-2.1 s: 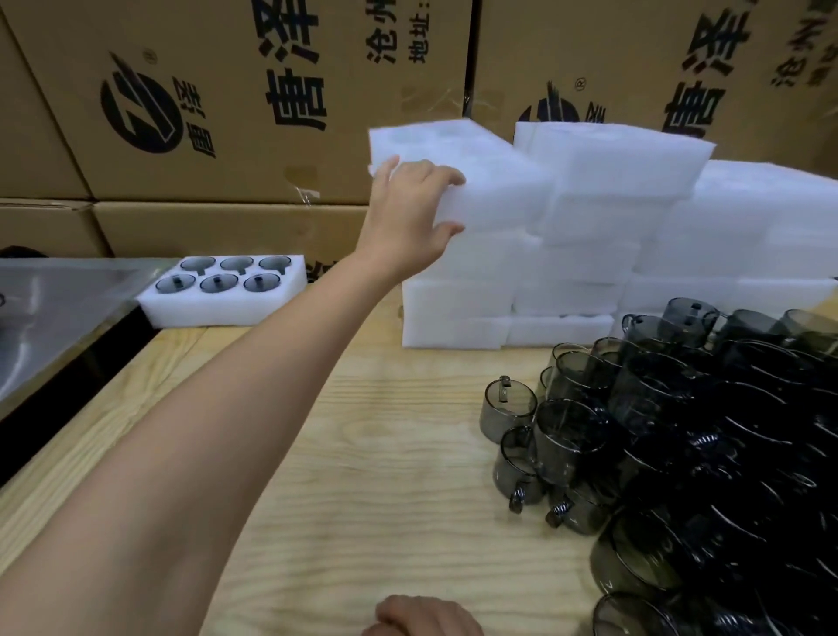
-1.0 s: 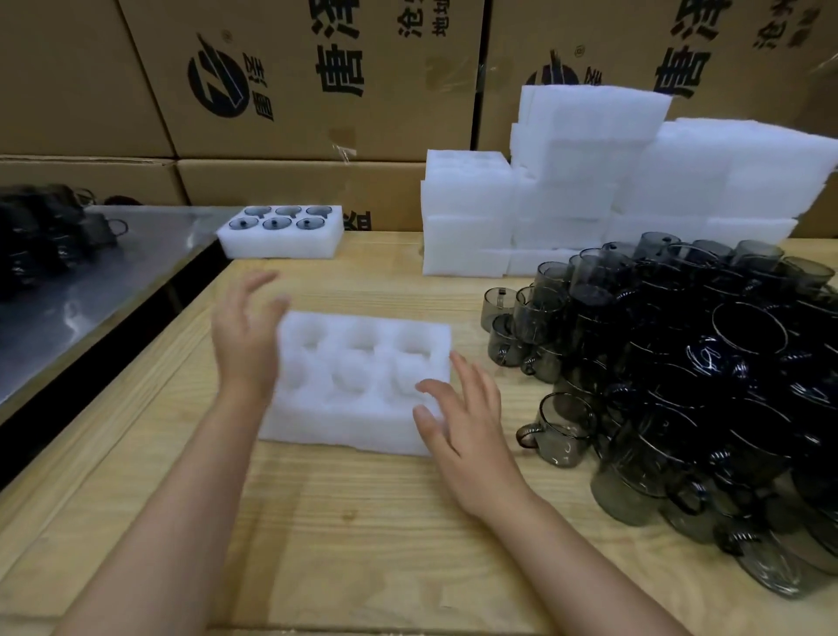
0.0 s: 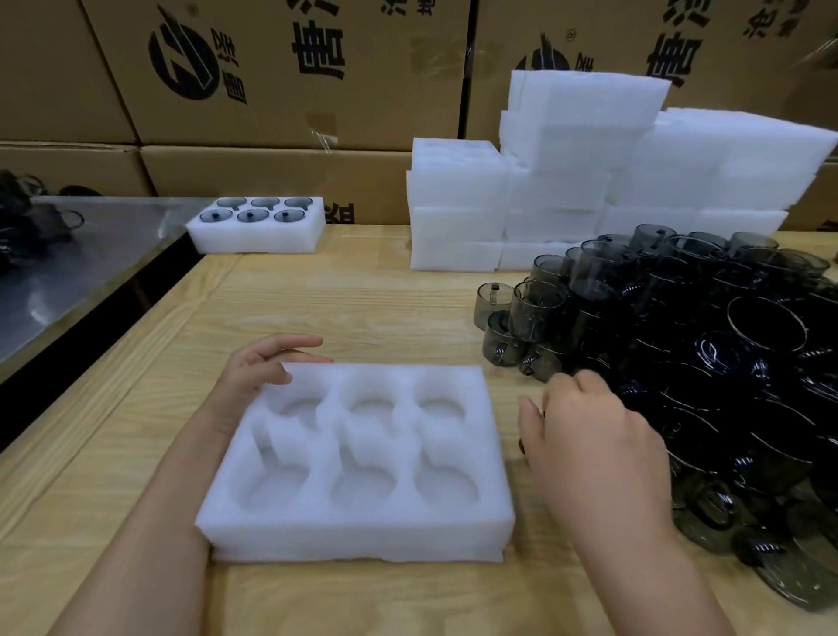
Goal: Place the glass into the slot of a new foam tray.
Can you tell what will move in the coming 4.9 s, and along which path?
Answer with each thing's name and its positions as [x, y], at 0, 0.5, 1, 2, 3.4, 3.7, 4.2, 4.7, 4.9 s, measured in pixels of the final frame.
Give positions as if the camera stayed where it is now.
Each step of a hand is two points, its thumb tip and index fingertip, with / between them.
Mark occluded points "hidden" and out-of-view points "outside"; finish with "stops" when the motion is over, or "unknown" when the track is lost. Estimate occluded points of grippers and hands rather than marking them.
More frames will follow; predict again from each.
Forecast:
white six-slot foam tray: [360, 459] [358, 464] [359, 481] [380, 486] [381, 477] [381, 477] [379, 469] [417, 439] [419, 430]
smoked glass cup with handle: [552, 426] [533, 420] [433, 361] [465, 384] hidden hidden [482, 369] stops
smoked glass cup with handle: [655, 489] [655, 489] [655, 489] [655, 489] [655, 489] [655, 489] [655, 489] [643, 491] [634, 487]
left hand: [285, 384]/[326, 349] [292, 381]/[323, 349] [302, 358]/[321, 325] [333, 397]/[352, 368] [512, 393]/[489, 337] [506, 396]/[482, 332] [522, 582]/[456, 393] [545, 489]/[470, 358] [549, 475]/[480, 353]
right hand: [524, 410]/[552, 417] [525, 410]/[535, 418] [450, 364]/[456, 374] [444, 385]/[438, 335] [440, 405]/[439, 343] [438, 402]/[444, 350] [462, 357]/[461, 372] [620, 441]/[684, 441] [633, 458]/[664, 454]

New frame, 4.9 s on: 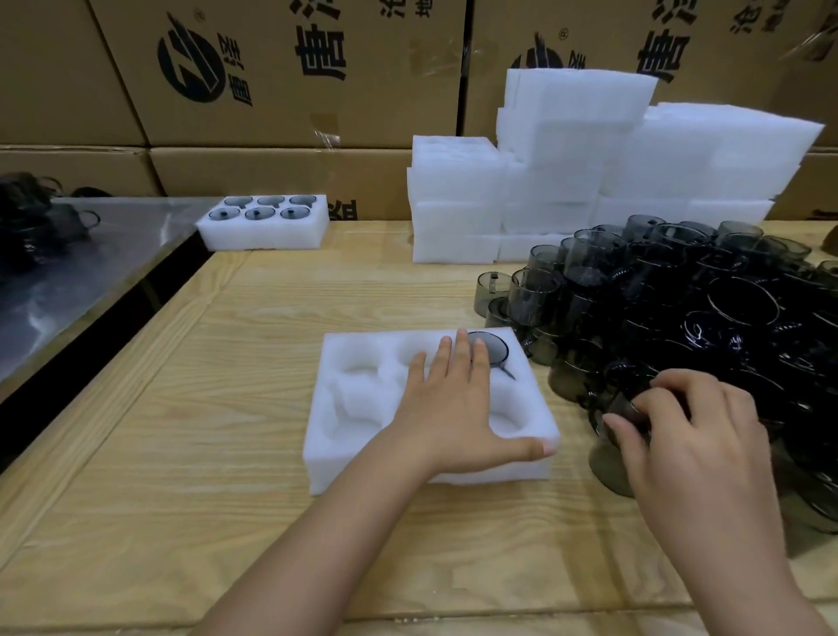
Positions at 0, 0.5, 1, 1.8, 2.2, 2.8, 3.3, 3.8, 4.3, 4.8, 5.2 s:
smoked glass cup with handle: [622, 449] [469, 300] [422, 308] [419, 341] [413, 346] stops
smoked glass cup with handle: [533, 296] [533, 296] [533, 296] [533, 296] [533, 296] [522, 284] [475, 286] [384, 305] [356, 324] [354, 336] [354, 337]
left hand: [546, 443]/[481, 336] [486, 344]/[484, 291] [428, 339]/[420, 314] [426, 339]/[441, 318] [416, 352]/[406, 306] [422, 356]/[415, 310] [429, 334]/[407, 279] [421, 335]/[404, 266] [348, 332]/[360, 291] [335, 344]/[347, 321] [345, 315]/[360, 302]
right hand: [622, 426]/[649, 420] [450, 297]/[479, 307] [421, 308]/[413, 263] [414, 368]/[397, 310] [397, 397]/[406, 315] [504, 281]/[516, 249] [493, 280]/[480, 280] [398, 302]/[390, 299] [385, 320]/[368, 295] [358, 336]/[361, 336] [355, 339]/[361, 338]

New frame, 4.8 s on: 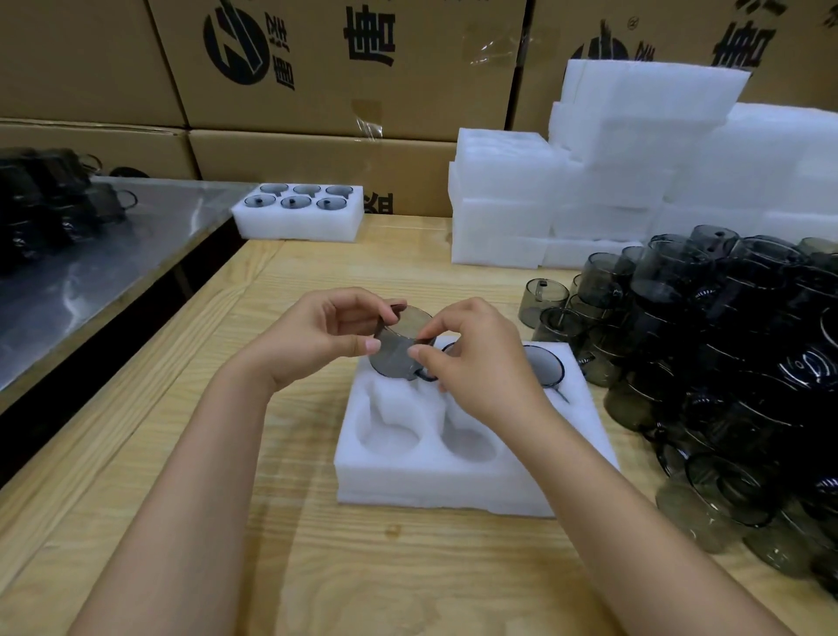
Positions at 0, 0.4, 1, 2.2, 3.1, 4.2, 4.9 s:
smoked glass cup with handle: hidden hidden hidden hidden [745, 269] [443, 310] [390, 347]
left hand: [376, 349]/[392, 325] [392, 319]/[406, 305] [383, 333]/[409, 314] [413, 317]/[417, 291] [365, 331]/[381, 317] [390, 330]/[391, 315] [381, 368]/[402, 345]
right hand: [404, 343]/[410, 344] [401, 346]/[408, 345] [393, 355]/[392, 355] [376, 363]/[361, 314] [733, 275]/[786, 249] [451, 312]/[452, 308] [391, 362]/[375, 288]

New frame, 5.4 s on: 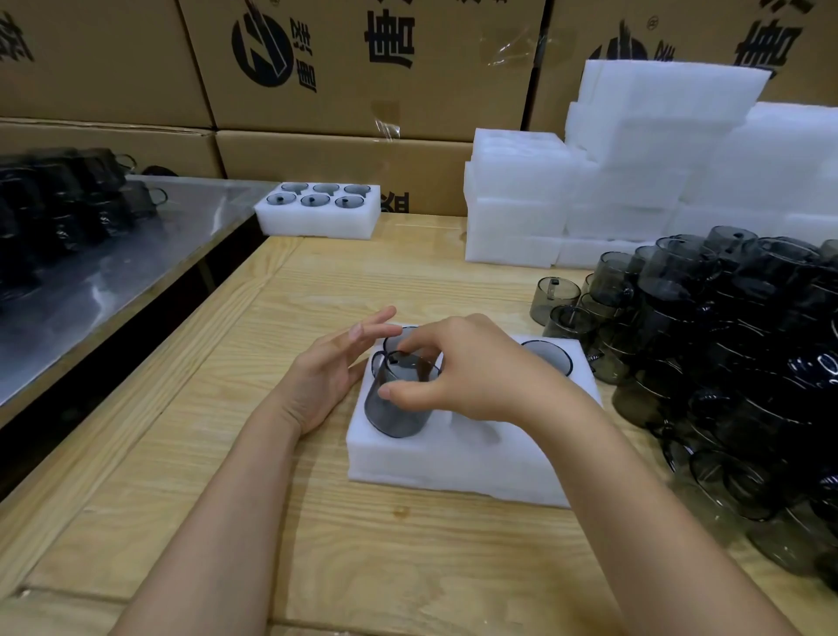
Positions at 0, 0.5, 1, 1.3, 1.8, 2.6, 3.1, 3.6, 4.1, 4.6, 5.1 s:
smoked glass cup with handle: hidden hidden hidden hidden hidden [687, 380] [475, 373] [481, 398] [490, 409] hidden hidden
left hand: [373, 324]/[409, 331] [373, 322]/[407, 327] [431, 362]/[464, 337] [432, 363]/[449, 321] [397, 372]/[396, 322] [377, 363]/[394, 325] [411, 390]/[418, 328] [463, 318]/[493, 311] [512, 350]/[520, 308] [534, 416]/[527, 341] [541, 428]/[515, 332]
right hand: [375, 385]/[394, 367] [355, 413]/[408, 397] [381, 400]/[359, 338] [379, 399]/[359, 336] [445, 330]/[448, 330] [663, 383]/[685, 400] [445, 385]/[475, 365] [445, 410]/[454, 348] [443, 427]/[434, 371] [424, 501]/[430, 351] [437, 438]/[454, 333]

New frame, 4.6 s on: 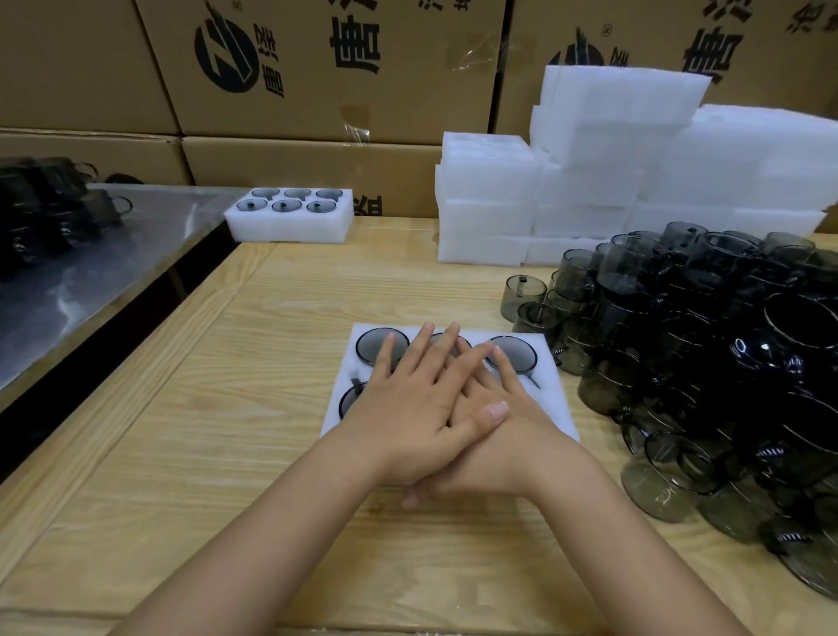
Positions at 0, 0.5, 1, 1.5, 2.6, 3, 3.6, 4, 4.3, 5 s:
white six-slot foam tray: [449, 404] [449, 404] [449, 404] [449, 404] [449, 404] [449, 404] [449, 404] [449, 404] [449, 404] [450, 376]
smoked glass cup with handle: [665, 476] [665, 476] [655, 471] [638, 401] [519, 398] [514, 401] hidden hidden hidden [317, 169]
left hand: [497, 408]/[493, 337] [504, 419]/[480, 329] [523, 447]/[466, 380] [523, 367]/[529, 337] [548, 418]/[525, 333] [548, 406]/[520, 317] [603, 422]/[590, 371] [587, 417]/[549, 367] [572, 448]/[536, 383] [346, 337]/[369, 360]
right hand: [398, 497]/[400, 350] [409, 435]/[422, 332] [619, 476]/[659, 444] [627, 430]/[605, 384] [507, 421]/[493, 352] [505, 422]/[496, 346] [474, 429]/[461, 350] [474, 428]/[467, 343] [468, 439]/[467, 347] [540, 384]/[521, 337]

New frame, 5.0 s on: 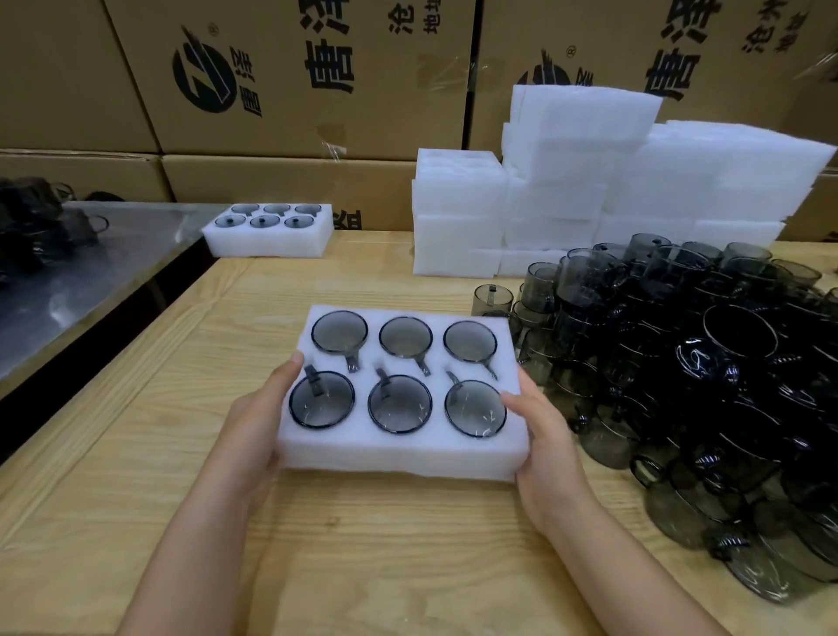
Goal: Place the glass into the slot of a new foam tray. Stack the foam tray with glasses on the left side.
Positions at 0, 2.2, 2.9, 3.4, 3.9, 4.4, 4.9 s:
white six-slot foam tray: [403, 391] hidden [262, 198] stops
white six-slot foam tray: [460, 182] [460, 182] [415, 255] [360, 345] [370, 376] [421, 442] [450, 452]

